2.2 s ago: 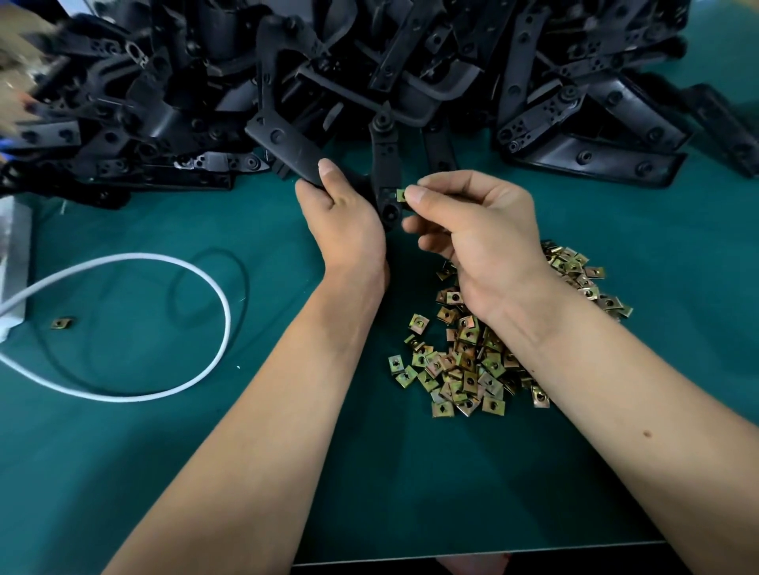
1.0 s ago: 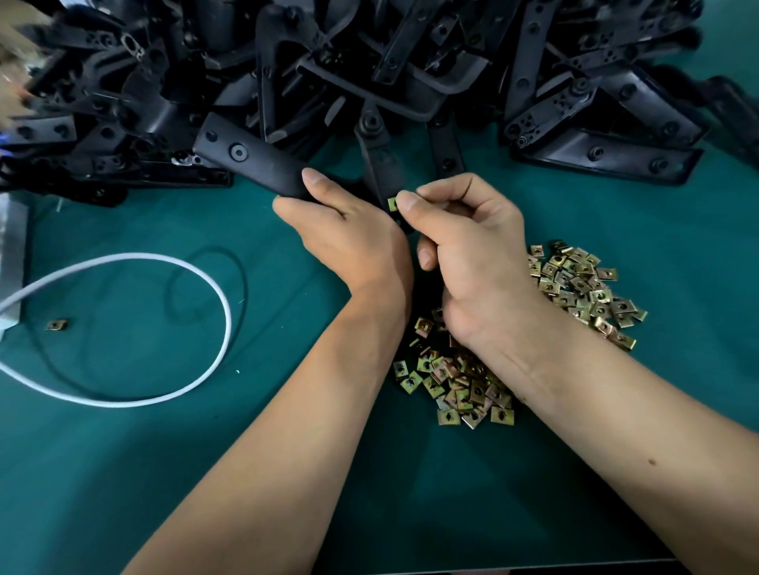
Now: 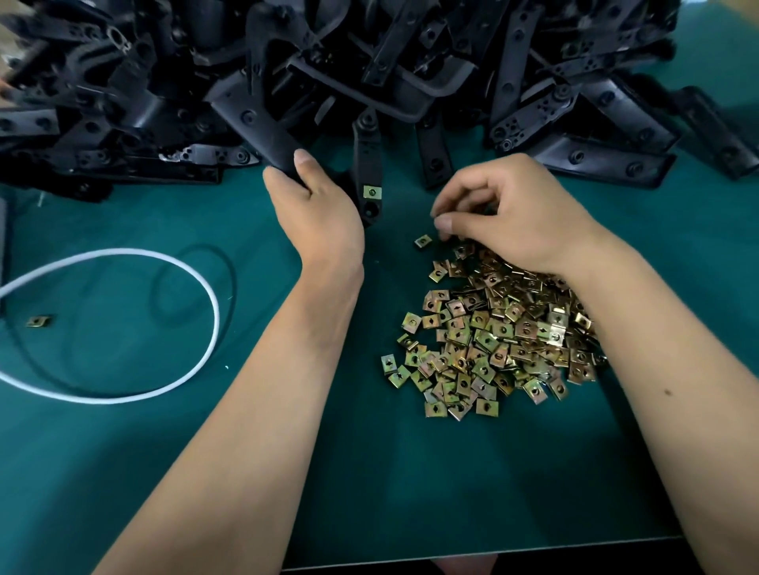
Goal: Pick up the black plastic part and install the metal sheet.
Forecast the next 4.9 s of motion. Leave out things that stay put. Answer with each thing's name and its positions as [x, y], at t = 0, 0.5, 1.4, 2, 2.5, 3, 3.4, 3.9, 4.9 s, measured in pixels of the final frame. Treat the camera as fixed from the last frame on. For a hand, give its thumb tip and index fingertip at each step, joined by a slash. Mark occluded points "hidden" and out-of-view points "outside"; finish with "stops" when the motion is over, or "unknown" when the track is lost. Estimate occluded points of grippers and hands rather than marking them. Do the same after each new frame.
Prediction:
black plastic bracket: [320, 172] [323, 172] [329, 176] [348, 173] [353, 177] [361, 182] [367, 186] [370, 188] [428, 186]
brass-colored metal clip: [372, 192] [373, 192] [375, 198] [383, 204] [386, 213] [389, 223] [391, 234] [392, 238] [407, 207]
brass-colored metal clip: [423, 241] [423, 241] [419, 246] [425, 175] [416, 174] [414, 183] [410, 193] [410, 197] [445, 205]
left hand: [295, 161]/[312, 182] [297, 160]/[315, 180] [315, 162]/[319, 172] [345, 173]/[344, 177] [347, 154]/[350, 174] [380, 148]/[363, 170] [387, 156]/[365, 173] [390, 163]/[365, 177] [412, 222]/[403, 202]
right hand: [437, 223]/[434, 218] [450, 218]/[429, 214] [413, 253]/[411, 239] [429, 188]/[424, 167] [423, 183]/[422, 171] [418, 188]/[433, 170] [415, 195]/[445, 167] [416, 204]/[430, 170] [434, 220]/[431, 184]

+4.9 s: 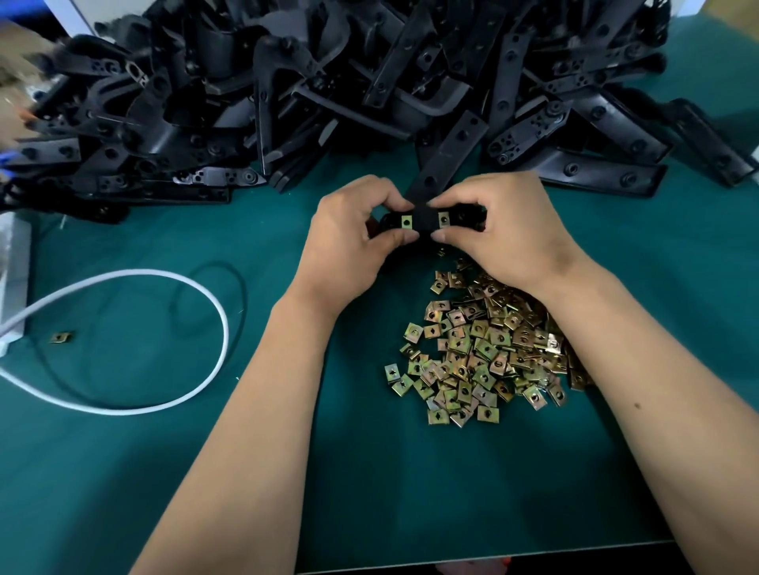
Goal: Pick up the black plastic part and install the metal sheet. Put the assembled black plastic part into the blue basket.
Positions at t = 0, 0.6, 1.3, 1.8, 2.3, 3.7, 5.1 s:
black plastic bracket: [427, 202] [615, 116] outside hidden hidden hidden hidden
black plastic bracket: hidden hidden hidden hidden hidden [404, 184] [372, 183]
black plastic bracket: [412, 138] [412, 138] [412, 138] [412, 138] [412, 138] [440, 120] [426, 138]
brass-colored metal clip: [407, 222] [576, 152] outside hidden hidden hidden hidden
brass-colored metal clip: [444, 219] [647, 128] hidden hidden hidden hidden hidden
left hand: [412, 236]/[403, 217] [582, 158]/[567, 140] outside outside [577, 178]/[596, 165] [379, 147]/[401, 169] [419, 223]/[410, 175]
right hand: [433, 233]/[429, 199] [682, 121]/[671, 94] outside outside [561, 221]/[543, 224] [437, 170]/[476, 91] [481, 220]/[459, 195]

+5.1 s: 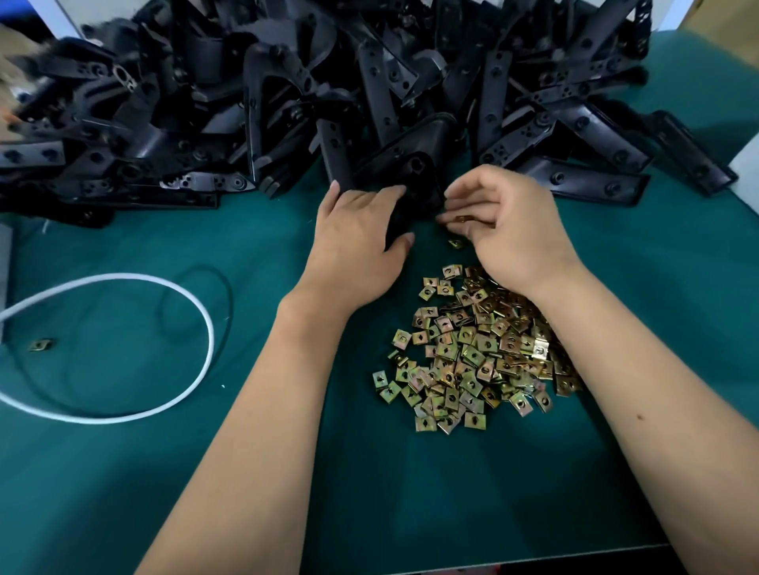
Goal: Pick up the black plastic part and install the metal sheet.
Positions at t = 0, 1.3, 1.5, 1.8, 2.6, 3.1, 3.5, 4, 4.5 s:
black plastic bracket: [362, 190] [381, 219] [380, 218] [381, 215] [343, 210] [343, 216] [349, 217] [376, 211] [382, 213]
brass-colored metal clip: hidden hidden hidden [427, 206] [418, 252] [402, 257] [409, 257] [436, 197] [425, 208]
left hand: [408, 230]/[399, 182] [390, 194]/[404, 191] [381, 192]/[403, 189] [385, 196]/[403, 181] [343, 189]/[356, 167] [330, 188]/[344, 165] [337, 190]/[351, 169] [378, 194]/[395, 175] [391, 191]/[406, 173]
right hand: [469, 227]/[447, 202] [435, 198]/[441, 204] [435, 200]/[436, 204] [435, 218]/[430, 206] [442, 224]/[432, 217] [404, 258]/[402, 230] [406, 260]/[402, 240] [443, 200]/[441, 188] [430, 209]/[436, 203]

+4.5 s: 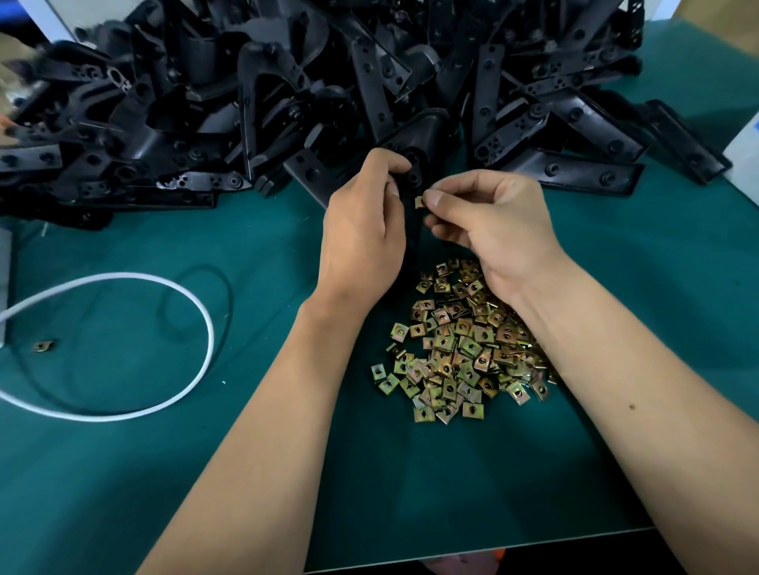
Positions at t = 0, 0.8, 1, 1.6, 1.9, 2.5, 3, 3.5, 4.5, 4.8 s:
black plastic bracket: [377, 207] [379, 204] [377, 203] [367, 208] [358, 203] [296, 181] [352, 214] [359, 209] [372, 206] [373, 207]
brass-colored metal clip: [420, 202] [421, 209] [421, 208] [404, 201] [368, 212] [258, 246] stops
brass-colored metal clip: [447, 235] [447, 235] [447, 235] [447, 235] [447, 235] [447, 235] [417, 223] [414, 201] [416, 207] [353, 217]
left hand: [386, 185]/[400, 167] [394, 187]/[411, 176] [397, 189]/[414, 175] [371, 187]/[385, 170] [370, 180]/[385, 164] [279, 159]/[291, 135] [348, 182]/[359, 169] [364, 184]/[377, 167] [390, 186]/[404, 173] [390, 183]/[405, 170]
right hand: [425, 202]/[431, 196] [423, 211]/[449, 196] [423, 210]/[446, 198] [423, 191]/[413, 206] [440, 193]/[437, 201] [460, 198]/[454, 202] [419, 212]/[422, 216] [424, 210]/[417, 195] [420, 207]/[429, 182] [415, 203]/[427, 182]

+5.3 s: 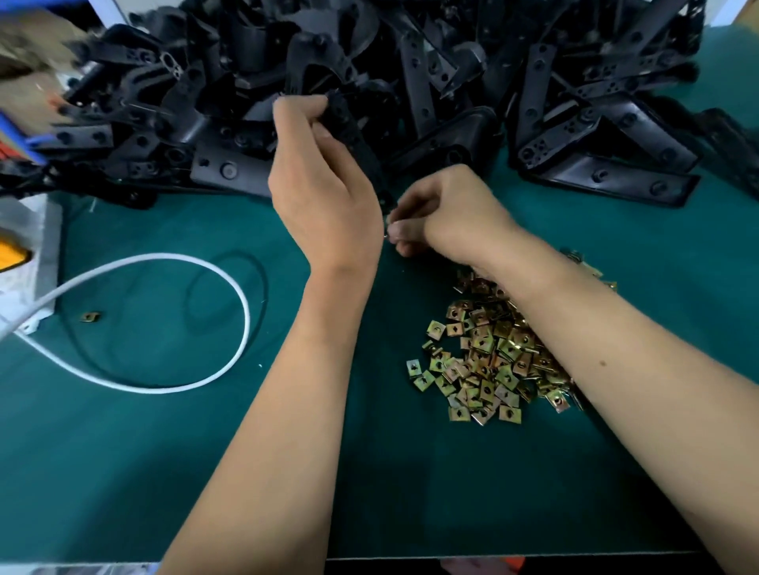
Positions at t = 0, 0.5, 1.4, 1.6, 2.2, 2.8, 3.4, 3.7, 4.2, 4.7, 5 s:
black plastic bracket: [314, 175] [234, 162] [384, 203] [386, 202] [402, 201] [404, 200] [406, 197] [406, 196] [345, 210] [368, 204] [370, 204]
brass-colored metal clip: [295, 222] [203, 231] stops
brass-colored metal clip: hidden hidden hidden hidden [463, 194] [458, 198] [453, 202] [420, 193] [369, 179] [401, 182] [407, 181]
left hand: [301, 136]/[314, 119] [213, 127]/[225, 107] [374, 172]/[386, 159] [376, 175]/[390, 162] [412, 176]/[423, 166] [417, 175]/[430, 166] [428, 180]/[439, 167] [430, 179]/[443, 169] [329, 172]/[340, 161] [367, 165]/[375, 159] [368, 166]/[378, 157]
right hand: [393, 237]/[392, 233] [325, 223]/[328, 228] [448, 264]/[441, 256] [450, 234]/[439, 227] [469, 197]/[470, 187] [464, 202]/[469, 192] [455, 208]/[467, 195] [452, 203]/[463, 190] [421, 259]/[420, 242] [440, 213]/[440, 206] [453, 207]/[436, 192]

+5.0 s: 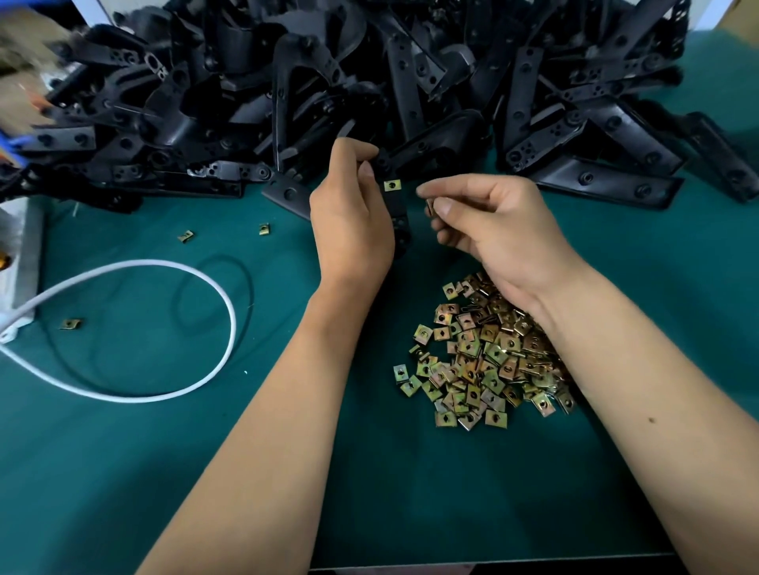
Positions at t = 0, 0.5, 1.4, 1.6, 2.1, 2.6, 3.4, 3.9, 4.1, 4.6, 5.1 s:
black plastic bracket: [356, 207] [358, 208] [360, 206] [356, 207] [356, 211] [355, 218] [360, 215] [366, 218] [363, 216] [347, 214] [725, 180]
brass-colored metal clip: [431, 207] [426, 214] [417, 220] [418, 224] [415, 225] hidden hidden [413, 227] [412, 225] hidden hidden
left hand: [353, 170]/[364, 161] [356, 169]/[369, 160] [361, 170]/[372, 160] [356, 170]/[366, 160] [357, 184]/[368, 158] [365, 183]/[369, 159] [371, 188]/[376, 158] [358, 183]/[374, 166] [355, 180]/[370, 165] [348, 183]/[353, 160] outside
right hand: [439, 210]/[422, 196] [435, 222]/[416, 199] [423, 222]/[416, 214] [422, 227]/[412, 212] [418, 228]/[421, 212] [410, 231]/[415, 211] [426, 196]/[412, 182] [433, 197]/[409, 189] [426, 205]/[415, 219] [404, 224]/[398, 234] outside/[741, 144]

